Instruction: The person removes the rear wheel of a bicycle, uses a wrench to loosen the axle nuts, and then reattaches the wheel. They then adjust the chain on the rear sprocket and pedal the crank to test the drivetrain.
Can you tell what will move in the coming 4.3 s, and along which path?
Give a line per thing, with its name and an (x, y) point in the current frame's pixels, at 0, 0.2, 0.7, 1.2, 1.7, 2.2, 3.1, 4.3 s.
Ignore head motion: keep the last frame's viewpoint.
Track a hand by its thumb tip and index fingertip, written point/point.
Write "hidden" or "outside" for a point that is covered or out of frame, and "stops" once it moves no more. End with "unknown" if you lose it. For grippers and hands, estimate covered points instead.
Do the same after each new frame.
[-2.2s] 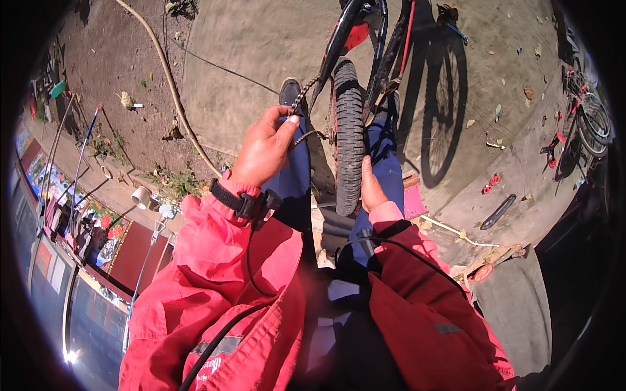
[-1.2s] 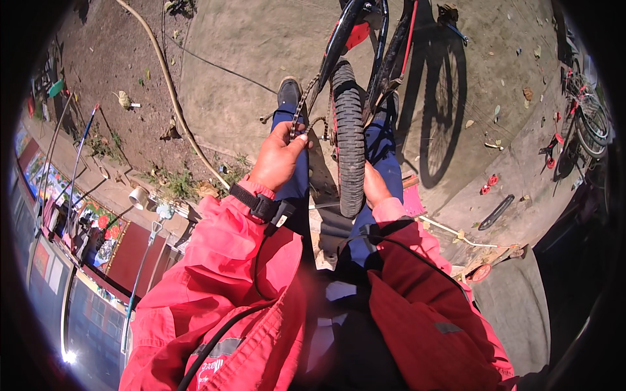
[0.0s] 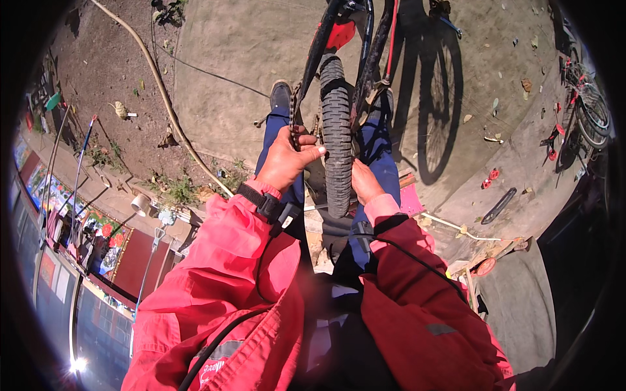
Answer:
bicycle wheel with red spokes: (336, 135) (332, 132) (331, 131) (327, 129) (326, 122) (333, 95) (321, 117) (331, 110)
bicycle chain: (293, 115) (298, 115) (296, 111) (302, 106) (307, 109) (311, 100) (306, 103) (297, 39)
left hand: (323, 148)/(306, 130) (336, 149)/(310, 127) (337, 146)/(311, 127) (337, 151)/(311, 127) (338, 151)/(317, 129) (332, 150)/(321, 128) (312, 80)/(307, 81) (288, 40)/(296, 13)
right hand: (341, 157)/(330, 156) (334, 154)/(321, 153) (352, 159)/(354, 151) (342, 85)/(335, 75) (329, 98)/(337, 84) (305, 123)/(327, 101) (301, 127)/(316, 108) (310, 130)/(318, 110)

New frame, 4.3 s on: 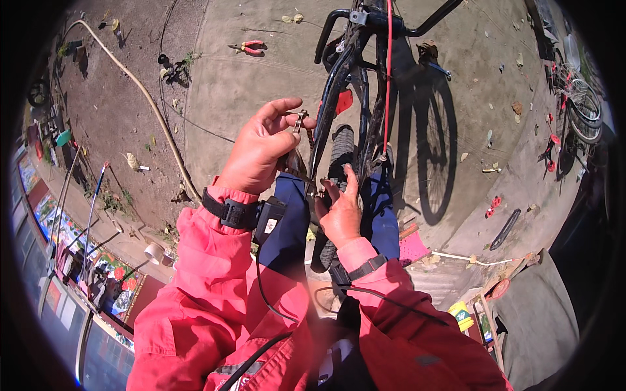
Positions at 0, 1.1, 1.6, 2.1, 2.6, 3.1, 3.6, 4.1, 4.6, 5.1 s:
bicycle wheel with red spokes: (335, 181) (334, 211) (339, 212) (342, 211) (343, 214) (342, 213) (330, 215) (331, 214) (327, 212) (325, 210)
bicycle chain: (301, 132) (282, 207) (284, 198) (285, 195) (284, 207) (288, 205) (284, 207) (286, 206) (290, 208) (285, 222)
left hand: (293, 136)/(298, 103) (279, 229)/(287, 194) (276, 213)/(282, 183) (280, 193)/(279, 169) (281, 229)/(280, 195) (280, 252)/(274, 233) (258, 254)/(257, 245) (263, 257)/(258, 250) (266, 256)/(259, 248) (261, 268)/(259, 261)
right hand: (318, 201)/(324, 182) (326, 233)/(338, 202) (327, 243)/(341, 225) (332, 248)/(345, 231) (333, 248)/(349, 226) (331, 246)/(343, 229) (320, 246)/(331, 232) (319, 245)/(331, 233) (315, 240)/(330, 229) (322, 236)/(336, 222)

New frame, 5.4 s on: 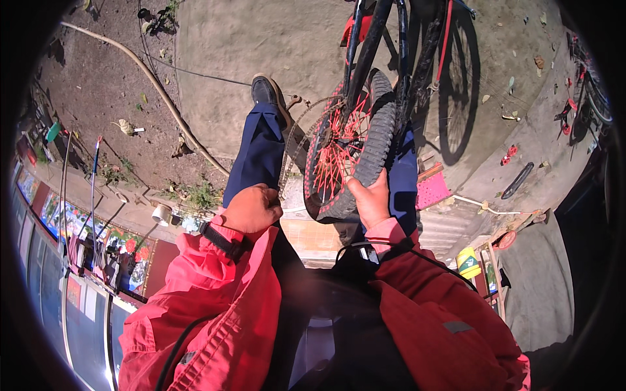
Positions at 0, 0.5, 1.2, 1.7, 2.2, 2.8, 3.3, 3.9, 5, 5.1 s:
bicycle wheel with red spokes: (350, 145) (354, 146) (355, 145) (353, 147) (353, 145) (344, 141) (350, 144) (350, 142) (354, 131) (352, 132)
bicycle chain: (291, 147) (306, 143) (325, 139) (320, 140) (319, 135) (314, 133) (330, 142) (312, 65) (335, 38) (334, 26)
left hand: (277, 211)/(273, 206) (293, 212)/(293, 201) (336, 191)/(324, 187) (322, 188)/(317, 183) (326, 193)/(323, 190) (321, 186)/(327, 180) (333, 113)/(335, 94) (334, 114)/(332, 101) (335, 34)/(329, 32) (338, 21)/(331, 19)
right hand: (349, 180)/(363, 161) (352, 177)/(368, 161) (343, 170)/(361, 151) (346, 174)/(379, 145) (340, 180)/(355, 153) (330, 184)/(349, 148) (330, 181)/(347, 148) (326, 183)/(343, 151) (332, 177)/(346, 152) (330, 178)/(345, 153)

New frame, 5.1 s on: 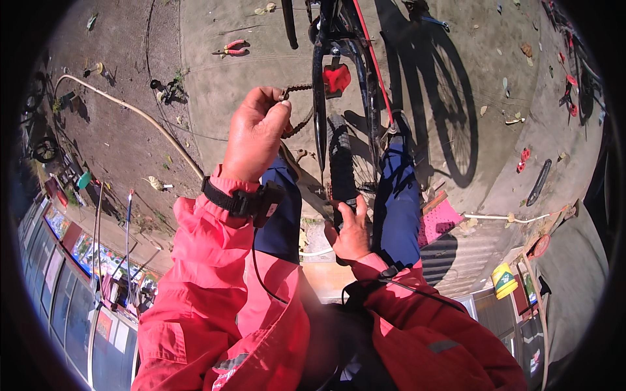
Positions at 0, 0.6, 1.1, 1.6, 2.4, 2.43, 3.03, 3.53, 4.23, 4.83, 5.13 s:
bicycle chain: (293, 100) (270, 22) outside (302, 3) (303, 7) (303, 7) (303, 7) (303, 7) (322, 58) (325, 59) (325, 67)
left hand: (287, 101)/(285, 98) outside outside (310, 14)/(302, 10) (291, 37)/(281, 36) (287, 44)/(278, 43) (297, 119)/(300, 123) (293, 51)/(309, 52) (308, 39)/(316, 39) (315, 50)/(315, 48) (307, 74)/(317, 73)
right hand: (327, 225)/(337, 201) (326, 223)/(331, 201) (325, 223)/(330, 202) (323, 224)/(328, 203) (324, 224)/(329, 201) (325, 224)/(329, 201) (331, 225)/(349, 193) stops

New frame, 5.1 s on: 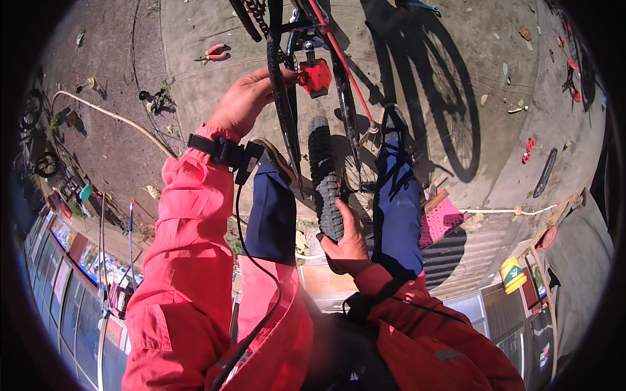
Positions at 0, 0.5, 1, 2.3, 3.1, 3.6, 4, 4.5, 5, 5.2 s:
bicycle wheel with red spokes: (326, 181) (325, 185) (325, 185) (321, 175) (328, 171) (338, 172) (341, 171) (341, 164) (341, 168) (340, 170)
bicycle chain: (291, 65) (259, 53) (262, 29) stops
left hand: (278, 74)/(290, 72) (263, 102)/(284, 105) (276, 84)/(289, 80) (281, 90)/(296, 86) (285, 93)/(296, 84) (285, 90)/(297, 83) (286, 89)/(297, 82) (284, 91)/(296, 83) (282, 87)/(290, 74) (267, 94)/(275, 79)
right hand: (321, 236)/(339, 200) (322, 232)/(339, 197) (321, 231)/(338, 196) (315, 197)/(334, 160) (324, 212)/(352, 177) (343, 222)/(367, 188) (350, 217)/(374, 190) (346, 213)/(373, 187) (345, 206)/(371, 177) (350, 199)/(376, 172)

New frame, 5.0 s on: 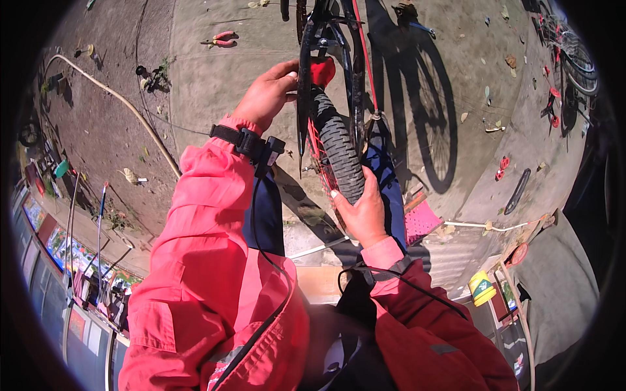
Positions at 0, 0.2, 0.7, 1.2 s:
left hand: (296, 72)/(303, 64) (280, 77)/(286, 66) (237, 181)/(243, 172) (217, 184)/(223, 175)
right hand: (336, 192)/(363, 167) (341, 187)/(367, 163) (349, 177)/(374, 156) (348, 176)/(374, 154)

